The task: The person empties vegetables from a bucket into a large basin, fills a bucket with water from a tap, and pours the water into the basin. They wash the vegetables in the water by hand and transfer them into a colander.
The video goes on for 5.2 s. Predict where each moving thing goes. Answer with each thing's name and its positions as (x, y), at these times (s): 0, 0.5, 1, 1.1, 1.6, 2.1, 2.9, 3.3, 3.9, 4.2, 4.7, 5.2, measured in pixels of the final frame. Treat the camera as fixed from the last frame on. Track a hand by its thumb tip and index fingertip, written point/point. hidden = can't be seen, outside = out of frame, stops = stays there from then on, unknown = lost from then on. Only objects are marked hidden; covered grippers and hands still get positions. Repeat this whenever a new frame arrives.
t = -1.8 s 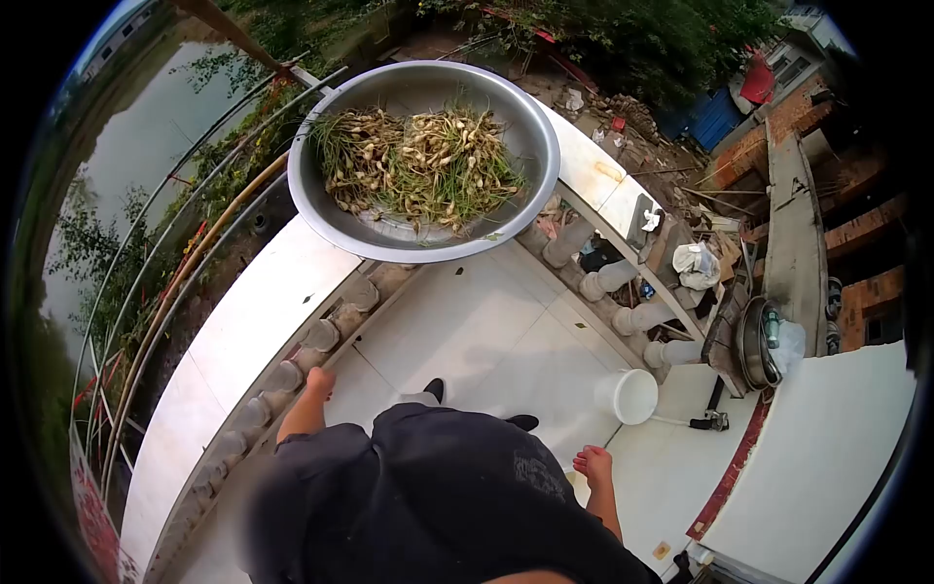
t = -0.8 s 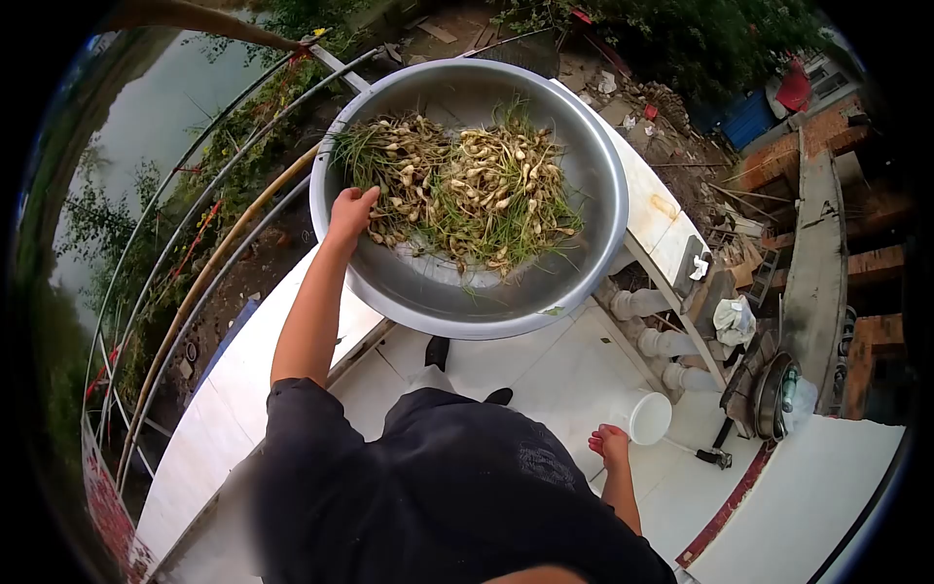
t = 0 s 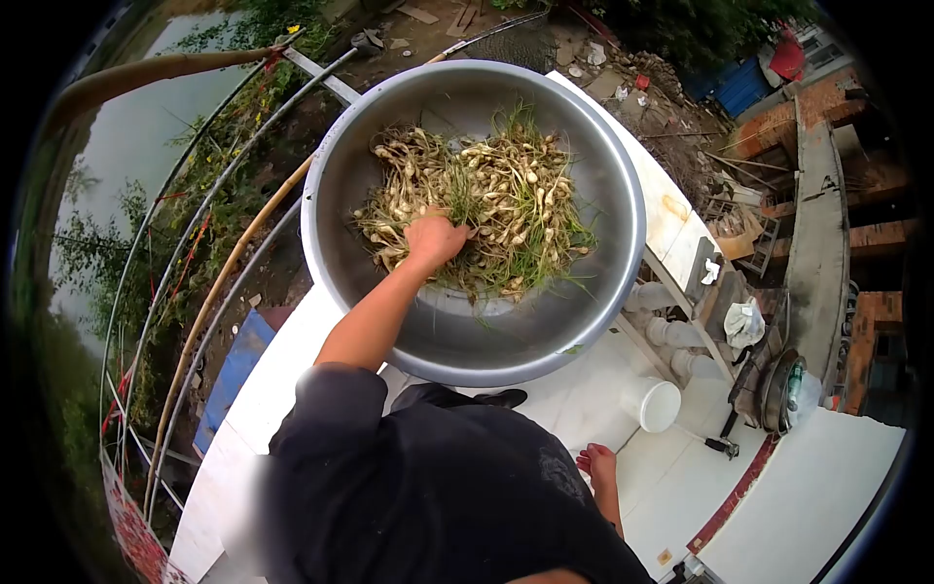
small muddy bulb with roots: hidden hidden hidden hidden (448, 130) (406, 114) (551, 239) (527, 248) (557, 253) (522, 306) (516, 299) hidden
left hand: (463, 229)/(445, 229) (419, 208)/(413, 205) (435, 158)/(435, 147) (439, 153)/(438, 141) (446, 139)/(442, 125) (401, 119)/(407, 107) (552, 244)/(564, 235) (519, 239)/(534, 236) (466, 226)/(474, 227) (341, 162)/(355, 163) (371, 149)/(375, 152) (496, 148)/(509, 144)
right hand: (590, 447)/(588, 446) (593, 449)/(591, 450) (579, 469)/(576, 469) (578, 466)/(576, 465) (582, 459)/(579, 458) (585, 435)/(582, 435) (553, 243)/(553, 225) (542, 242)/(537, 235) (554, 255)/(557, 247) (525, 309)/(525, 303) (520, 305)/(521, 294) (546, 332)/(548, 319)

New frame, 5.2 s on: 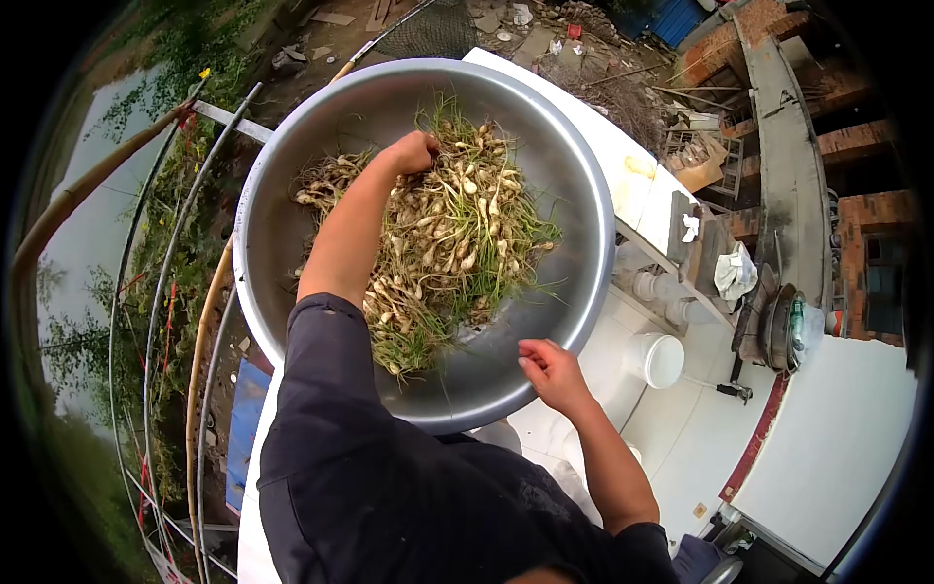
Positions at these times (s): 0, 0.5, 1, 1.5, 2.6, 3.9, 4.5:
small muddy bulb with roots: (435, 150) (398, 159) (466, 236) (495, 214) (472, 266) hidden hidden
left hand: (424, 159)/(438, 149) (392, 145)/(406, 151) (471, 236)/(468, 223) (497, 223)/(482, 206) (433, 247)/(442, 246) (567, 169)/(551, 161) (485, 254)/(479, 210)
right hand: (522, 362)/(521, 346) (505, 323)/(503, 303) (466, 250)/(461, 214) (496, 224)/(491, 207) (503, 244)/(484, 234) (571, 153)/(555, 157) (508, 214)/(514, 182)

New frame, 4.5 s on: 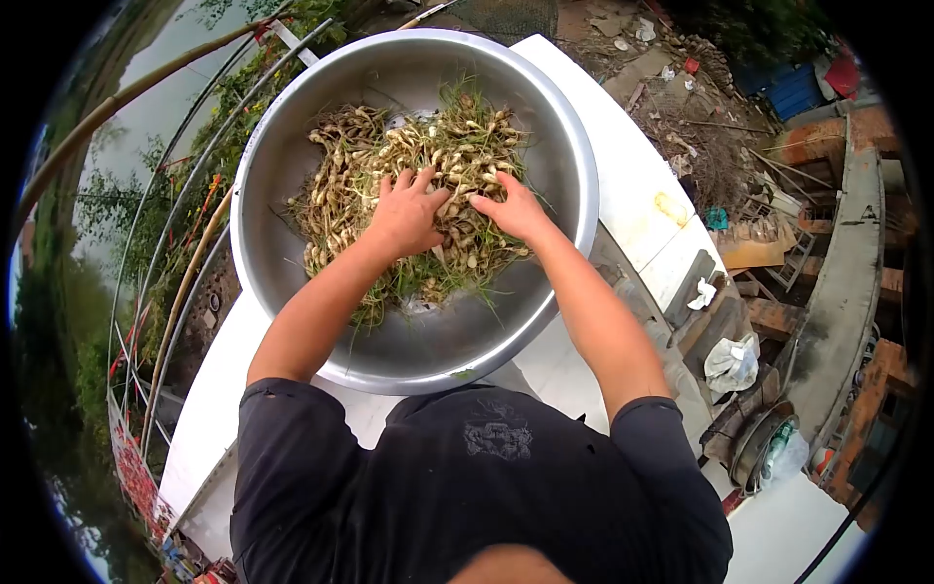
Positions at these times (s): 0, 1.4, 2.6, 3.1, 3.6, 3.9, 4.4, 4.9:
pile of small bulbs with green stalks: (413, 197) (401, 204) (407, 208) (431, 224) (416, 233) stops
left hand: (434, 234)/(442, 191) (391, 210)/(356, 213) (411, 221)/(385, 199) (402, 223)/(388, 204) (361, 188)/(347, 161) (387, 208)/(362, 186) (607, 365)/(602, 343) (586, 401)/(582, 399)
right hand: (474, 203)/(502, 174) (449, 203)/(505, 166) (467, 277)/(463, 230) (484, 340)/(488, 299) (595, 444)/(613, 429) (610, 496)/(610, 492) (641, 512)/(639, 511) (684, 497)/(682, 497)

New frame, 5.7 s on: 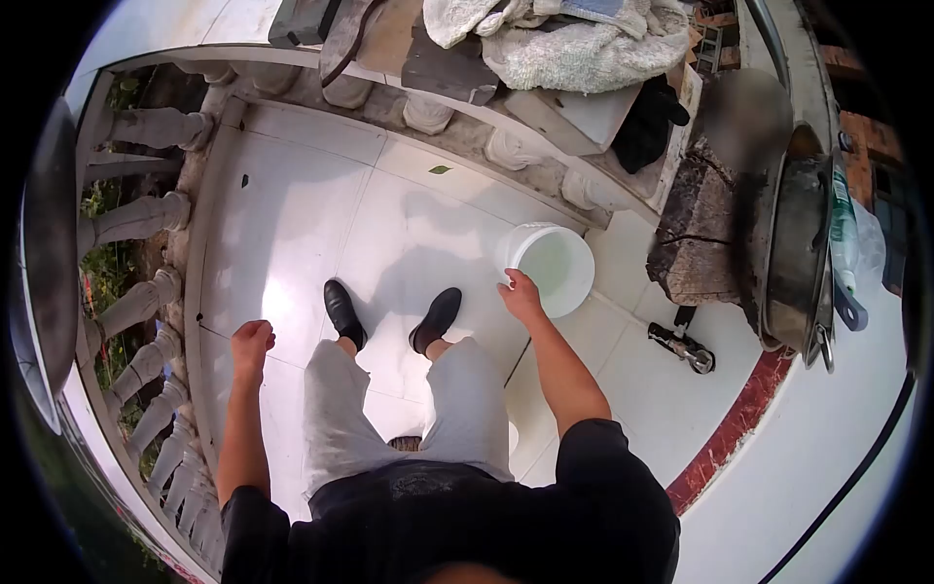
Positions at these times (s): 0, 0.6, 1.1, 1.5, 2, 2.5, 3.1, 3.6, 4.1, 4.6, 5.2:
white plastic bucket with handle: (547, 269) (550, 266) (547, 267) (454, 306) (128, 443) hidden hidden hidden (193, 426) (507, 289) (548, 291)
left hand: (267, 327)/(270, 326) (261, 319)/(263, 320) (255, 383)/(257, 382) (254, 429)/(266, 430) (176, 493)/(191, 469) unknown
right hand: (502, 286)/(513, 271) (506, 231)/(510, 235) (572, 263)/(567, 280) (427, 396)/(447, 396) unknown

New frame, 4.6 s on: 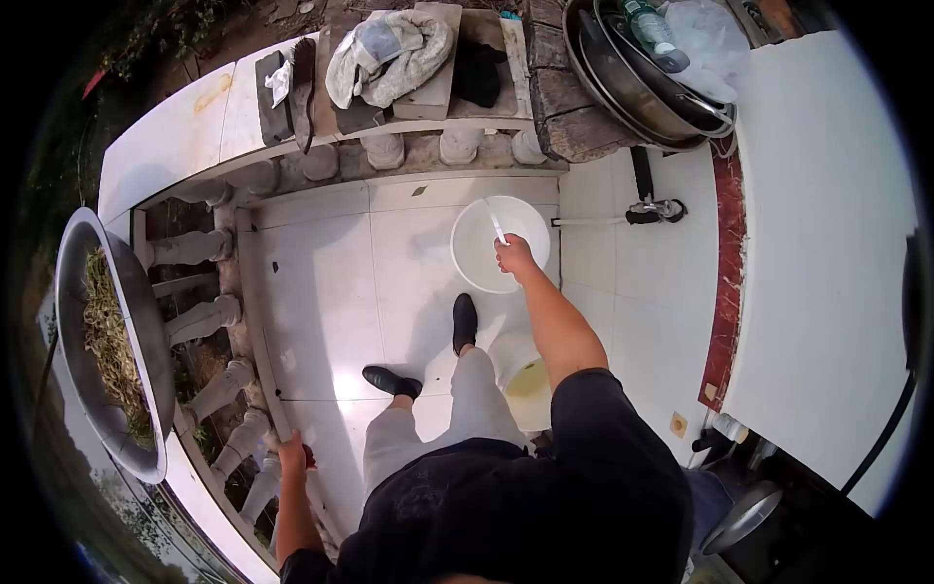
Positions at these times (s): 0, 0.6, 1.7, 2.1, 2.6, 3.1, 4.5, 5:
pile of small bulbs with green stalks: (114, 343) (114, 343) (114, 343) (114, 343) (114, 343) (129, 338) (142, 351) (150, 344)
white plastic bucket with handle: (499, 244) (543, 238) (543, 238) (543, 238) hidden hidden hidden hidden
metal tap lever: (667, 212) (667, 212) (671, 208) (658, 255) hidden hidden hidden hidden
left hand: (295, 427)/(307, 450) (363, 344)/(366, 368) (318, 404)/(332, 427) (239, 450)/(258, 461) (126, 478)/(129, 469) (114, 381)/(116, 400) (112, 381)/(108, 386) (112, 375)/(112, 376)
right hand: (496, 243)/(496, 248) (576, 246)/(575, 249) (656, 215)/(667, 227) (516, 305)/(519, 313) (92, 397)/(90, 378) (104, 339)/(90, 310) (105, 340)/(102, 319) (111, 318)/(110, 305)

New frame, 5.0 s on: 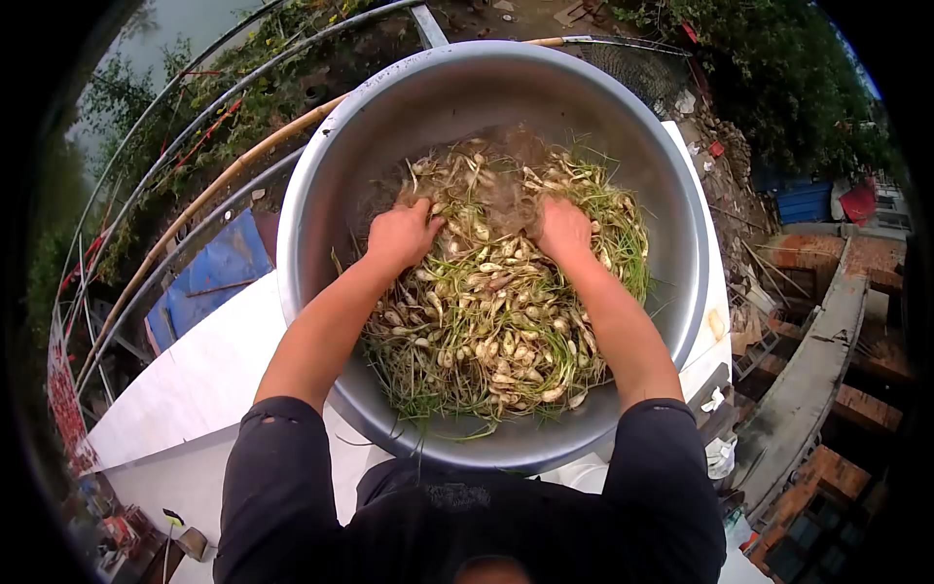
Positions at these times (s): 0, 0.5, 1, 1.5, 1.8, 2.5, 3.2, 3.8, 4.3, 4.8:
pile of small bulbs with green stalks: (496, 288) (506, 286) (500, 298) (493, 294) (492, 280) (492, 265) (492, 265) (493, 264) (502, 253) (495, 238)
left hand: (440, 223)/(424, 204) (481, 189)/(468, 152) (435, 197)/(423, 182) (456, 261)/(425, 210) (457, 215)/(446, 186) (478, 234)/(456, 210) (483, 282)/(477, 233) (473, 233)/(435, 206) (452, 179)/(422, 168) (479, 255)/(437, 258)
right hand: (533, 221)/(538, 201) (560, 195)/(577, 171) (535, 207)/(554, 193) (558, 278)/(592, 230) (508, 220)/(533, 176) (540, 224)/(560, 186) (548, 245)/(569, 204) (544, 270)/(552, 249) (580, 209)/(586, 187) (514, 269)/(522, 247)

